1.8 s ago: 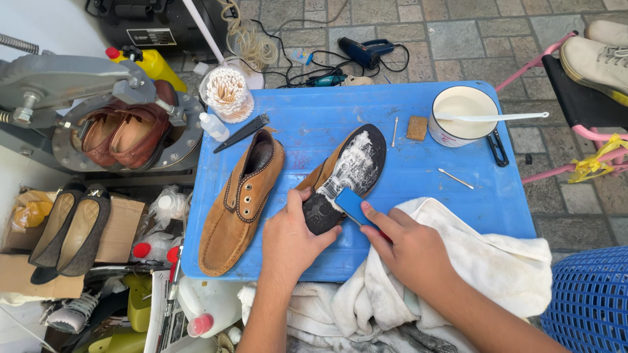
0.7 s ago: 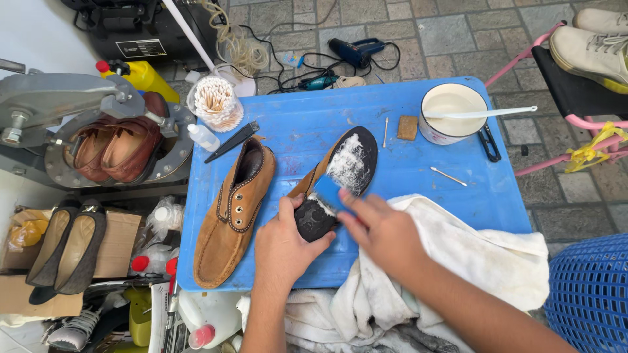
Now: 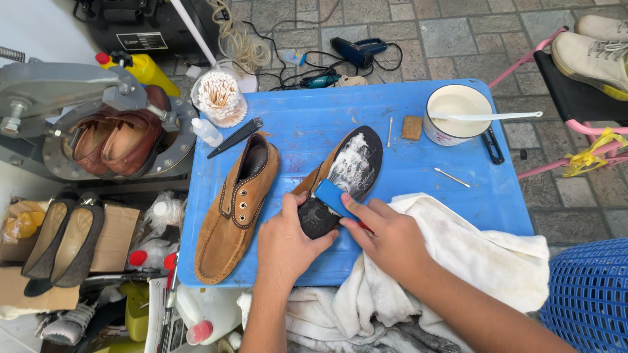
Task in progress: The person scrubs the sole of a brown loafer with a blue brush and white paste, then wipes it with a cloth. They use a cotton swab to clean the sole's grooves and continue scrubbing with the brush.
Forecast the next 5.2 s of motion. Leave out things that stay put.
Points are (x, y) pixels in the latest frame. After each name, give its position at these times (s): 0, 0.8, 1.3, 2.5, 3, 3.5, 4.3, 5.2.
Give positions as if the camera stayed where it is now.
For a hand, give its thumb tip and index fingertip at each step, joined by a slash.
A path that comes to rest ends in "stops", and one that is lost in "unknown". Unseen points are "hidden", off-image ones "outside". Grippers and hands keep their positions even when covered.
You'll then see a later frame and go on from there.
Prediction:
blue brush with red handle: (335, 199) (354, 173) (348, 183) (334, 196) (351, 178) (347, 187) (347, 187) (339, 194)
left hand: (337, 234)/(301, 199) (336, 230)/(300, 196) (339, 232)/(300, 198) (339, 232)/(302, 198) (338, 234)/(302, 198) (340, 239)/(313, 193) outside (340, 228)/(305, 191)
right hand: (345, 225)/(343, 198) (362, 196)/(363, 172) (356, 205)/(357, 181) (344, 227)/(343, 199) (362, 202)/(361, 178) (357, 213)/(355, 185) (356, 212)/(355, 186) (346, 217)/(345, 191)

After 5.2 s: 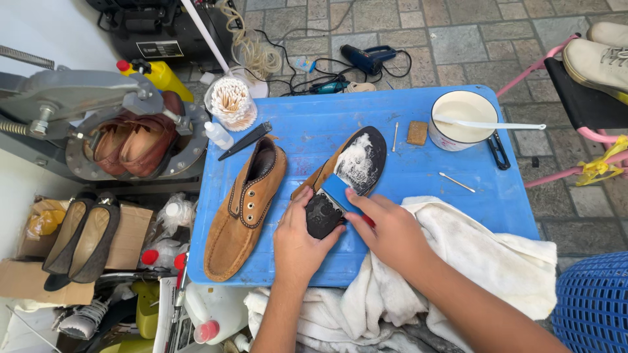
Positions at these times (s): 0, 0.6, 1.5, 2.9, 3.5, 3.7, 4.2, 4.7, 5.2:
blue brush with red handle: (341, 195) (334, 183) (349, 199) (382, 154) (373, 168) (382, 162) (395, 142) (395, 140) (403, 142)
right hand: (348, 218)/(348, 192) (339, 208)/(341, 182) (355, 226)/(357, 200) (381, 175)/(387, 154) (373, 193)/(378, 170) (384, 184)/(390, 161) (397, 153)/(404, 140) (398, 154)/(405, 140) (405, 159)/(414, 141)

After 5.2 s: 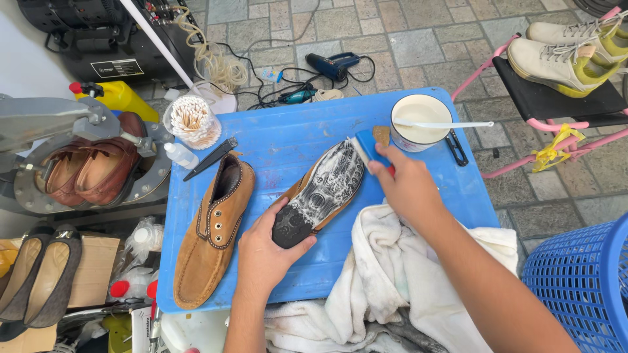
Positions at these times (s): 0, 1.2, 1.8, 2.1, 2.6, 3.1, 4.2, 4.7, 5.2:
blue brush with red handle: (368, 149) (360, 151) (361, 163) (331, 194) (311, 203) (315, 197) (312, 203) (325, 216) (332, 218)
right hand: (371, 166)/(379, 147) (367, 172)/(370, 151) (363, 186)/(363, 163) (342, 221)/(340, 193) (319, 229)/(318, 201) (323, 223)/(321, 195) (323, 229)/(321, 202) (333, 242)/(330, 211) (338, 245)/(336, 214)

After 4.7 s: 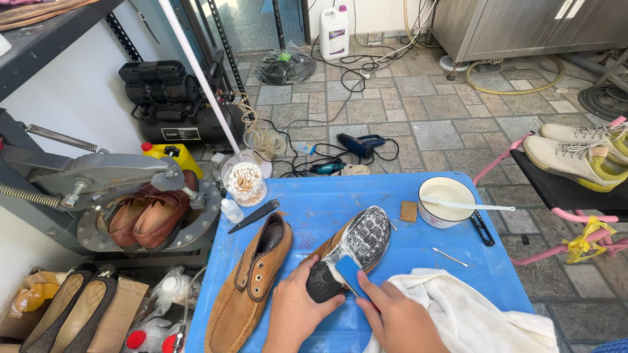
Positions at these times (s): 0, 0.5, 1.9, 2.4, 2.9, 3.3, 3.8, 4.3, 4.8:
blue brush with red handle: (352, 276) (359, 278) (343, 246) (342, 258) (345, 264) (343, 263) (367, 237) (355, 248) (344, 268)
right hand: (359, 303)/(357, 271) (364, 305)/(362, 274) (349, 270)/(349, 245) (350, 283)/(349, 256) (353, 290)/(351, 261) (355, 287)/(354, 260) (367, 260)/(367, 236) (361, 273)/(361, 249) (354, 290)/(353, 265)

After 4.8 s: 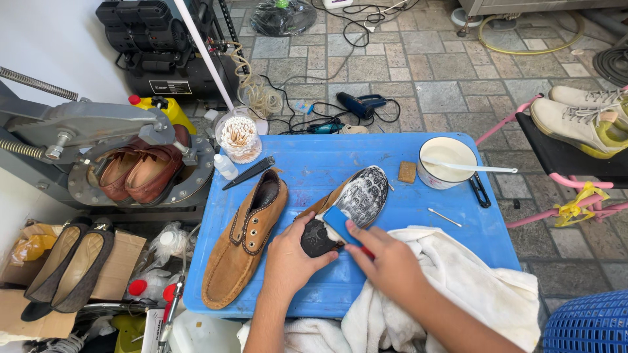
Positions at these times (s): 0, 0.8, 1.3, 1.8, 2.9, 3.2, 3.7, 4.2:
blue brush with red handle: (341, 226) (341, 222) (367, 202) (364, 233) (348, 231) (341, 200) (328, 206) (332, 209)
right hand: (350, 246)/(350, 223) (351, 247)/(350, 223) (368, 227)/(371, 204) (370, 256)/(370, 227) (355, 259)/(353, 228) (345, 222)/(346, 198) (336, 230)/(334, 205) (341, 233)/(341, 208)

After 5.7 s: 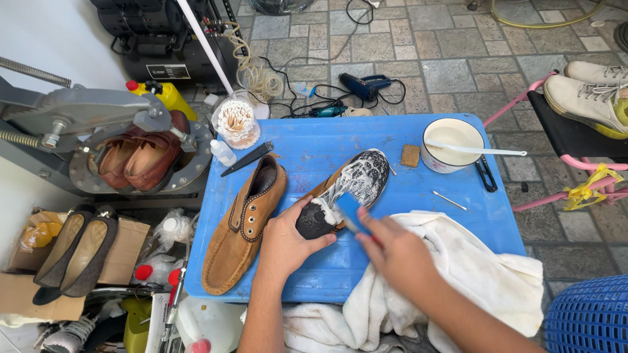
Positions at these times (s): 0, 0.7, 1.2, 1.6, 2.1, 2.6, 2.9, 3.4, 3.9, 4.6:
blue brush with red handle: (352, 213) (334, 205) (343, 198) (350, 190) (366, 176) (336, 209) (334, 200) (342, 198) (360, 181) (338, 207)
right hand: (362, 237)/(362, 210) (350, 226)/(348, 201) (353, 222)/(352, 198) (357, 212)/(357, 191) (367, 197)/(370, 178) (346, 228)/(345, 205) (348, 218)/(349, 194) (349, 223)/(350, 201) (360, 202)/(364, 182) (348, 224)/(351, 200)

